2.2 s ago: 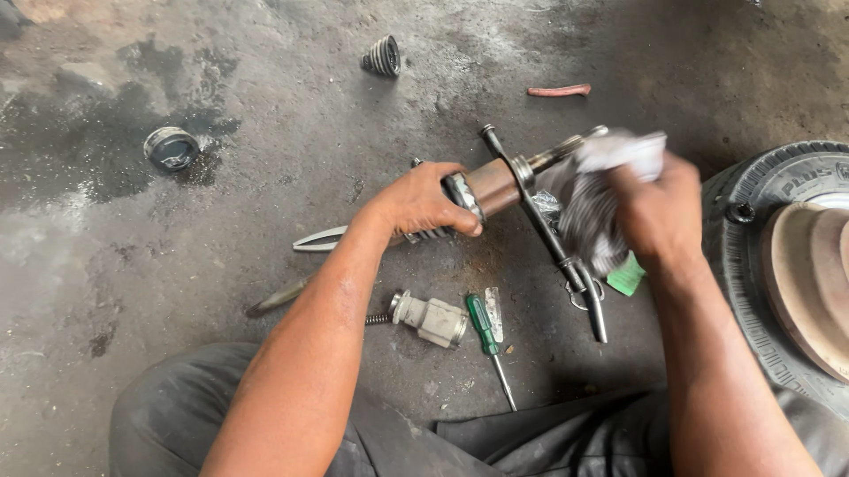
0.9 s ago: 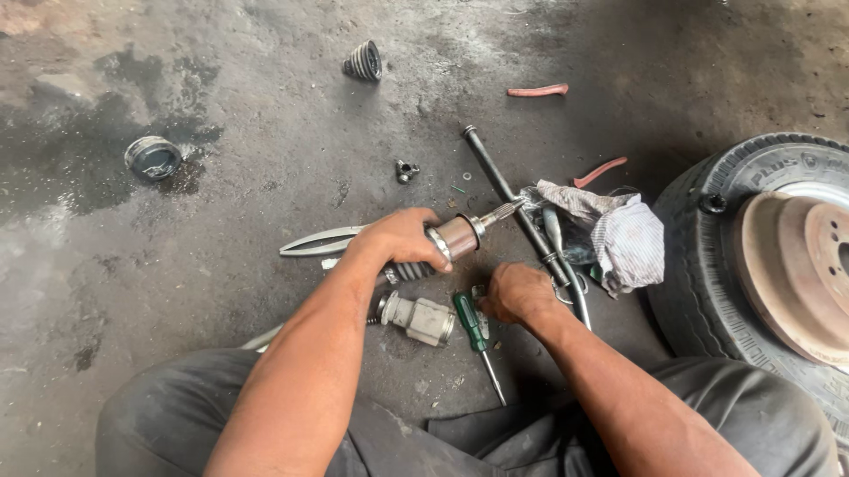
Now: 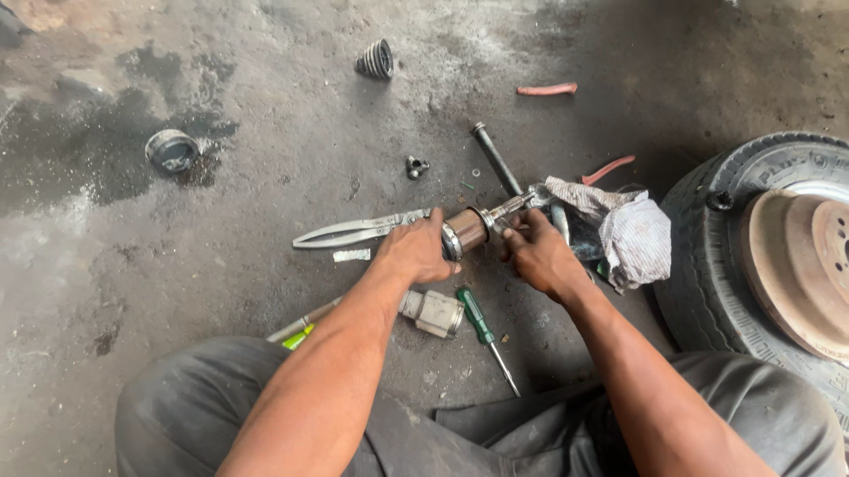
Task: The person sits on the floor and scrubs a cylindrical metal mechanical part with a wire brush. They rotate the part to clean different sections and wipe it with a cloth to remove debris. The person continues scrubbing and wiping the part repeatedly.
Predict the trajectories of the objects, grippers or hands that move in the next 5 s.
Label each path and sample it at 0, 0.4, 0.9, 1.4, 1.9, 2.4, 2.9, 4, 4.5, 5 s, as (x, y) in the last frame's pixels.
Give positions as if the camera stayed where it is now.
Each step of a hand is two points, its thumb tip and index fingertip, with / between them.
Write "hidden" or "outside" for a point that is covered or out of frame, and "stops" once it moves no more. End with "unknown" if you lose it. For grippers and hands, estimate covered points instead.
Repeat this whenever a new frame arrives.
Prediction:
left hand: (456, 276)/(433, 220) (460, 265)/(436, 216) (460, 268)/(438, 221) (460, 270)/(438, 220) (462, 266)/(441, 220) (457, 264)/(442, 219) (459, 265)/(443, 221) (457, 269)/(443, 212) (459, 271)/(448, 208) (452, 265)/(442, 213)
right hand: (511, 237)/(509, 239) (501, 229)/(509, 226) (499, 226)/(504, 231) (495, 229)/(505, 233) (478, 253)/(485, 239) (474, 249)/(480, 239) (475, 245)/(478, 242) (489, 226)/(499, 233) (494, 216)/(502, 227) (485, 225)/(491, 228)

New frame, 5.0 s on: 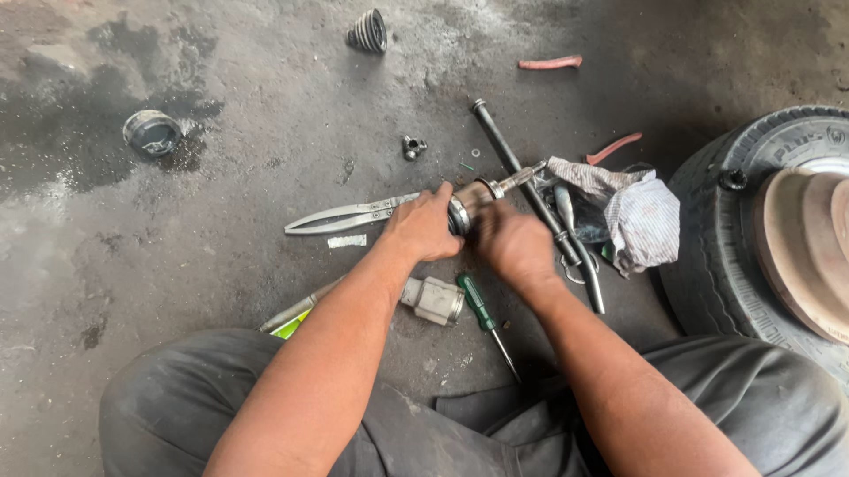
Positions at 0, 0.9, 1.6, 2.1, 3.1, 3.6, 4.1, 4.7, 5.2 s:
right hand: (487, 208)/(493, 211) (475, 226)/(481, 218) (484, 211)/(494, 217) (497, 195)/(503, 199) (493, 215)/(490, 227) (488, 211)/(498, 218) (479, 220)/(481, 225) (497, 208)/(503, 213) (490, 215)/(494, 215)

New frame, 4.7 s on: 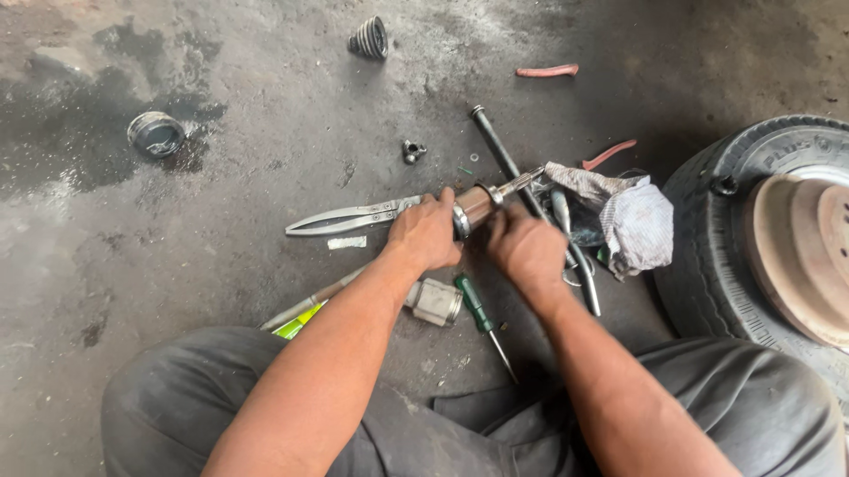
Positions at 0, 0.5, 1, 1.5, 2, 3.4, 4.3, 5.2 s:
left hand: (453, 254)/(440, 198) (452, 253)/(438, 200) (451, 249)/(440, 197) (451, 249)/(440, 198) (450, 251)/(438, 198) (453, 251)/(440, 201) (475, 251)/(444, 217) (473, 252)/(451, 205)

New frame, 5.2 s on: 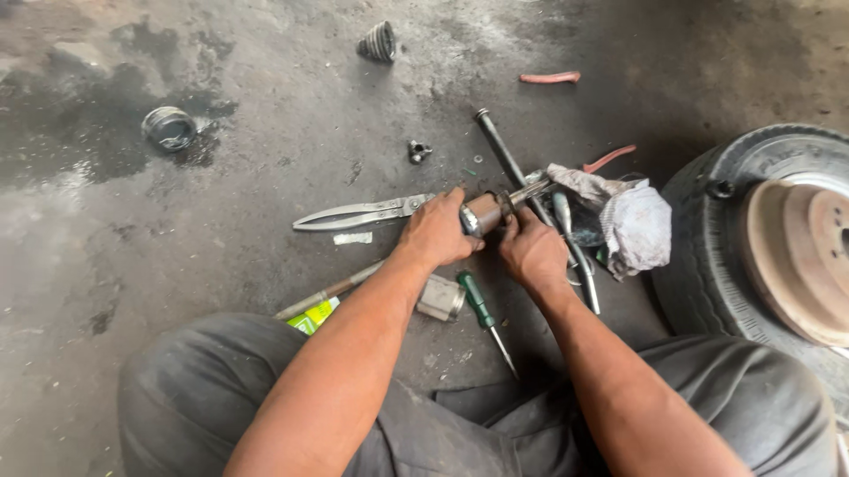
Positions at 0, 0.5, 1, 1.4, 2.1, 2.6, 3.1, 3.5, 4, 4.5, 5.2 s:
left hand: (480, 250)/(459, 202) (477, 249)/(458, 201) (472, 245)/(453, 201) (473, 245)/(451, 202) (472, 234)/(449, 209) (464, 232)/(451, 206) (469, 238)/(452, 205) (470, 237)/(456, 203) (471, 232)/(450, 201) stops
right hand: (508, 216)/(510, 211) (496, 227)/(498, 225) (491, 235)/(496, 224) (493, 224)/(500, 219) (489, 224)/(494, 212) (477, 228)/(483, 224) (485, 220)/(491, 214) (482, 227)/(491, 225) (480, 228)/(484, 221) (499, 216)/(502, 213) (505, 217)/(505, 217)

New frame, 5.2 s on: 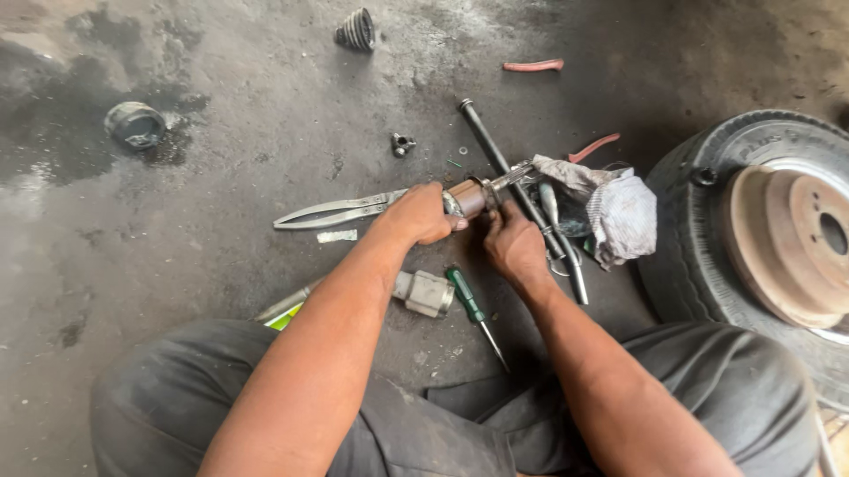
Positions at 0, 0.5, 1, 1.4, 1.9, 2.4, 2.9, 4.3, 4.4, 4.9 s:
left hand: (464, 226)/(437, 203) (465, 225)/(438, 206) (465, 221)/(435, 206) (465, 222)/(433, 200) (464, 223)/(437, 205) (463, 222)/(437, 192) (461, 220)/(434, 185) stops
right hand: (495, 211)/(495, 210) (489, 215)/(490, 209) (475, 232)/(481, 209) (477, 224)/(481, 207) (480, 230)/(486, 217) (477, 224)/(487, 220) (491, 219)/(496, 223) (484, 215)/(488, 214) (493, 208)/(496, 207) (490, 210)/(498, 209)

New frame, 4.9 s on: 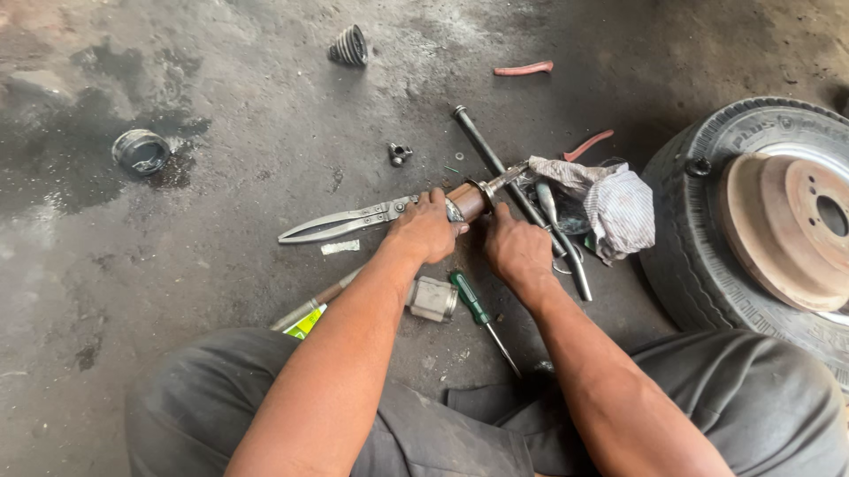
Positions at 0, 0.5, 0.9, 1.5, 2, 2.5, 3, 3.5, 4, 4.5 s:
right hand: (493, 218)/(501, 217) (468, 223)/(467, 193) (474, 209)/(472, 183) (466, 226)/(458, 202) (467, 233)/(458, 205) (479, 223)/(470, 198) (487, 221)/(485, 194) (485, 227)/(483, 200) (470, 230)/(465, 204) (481, 224)/(482, 198)

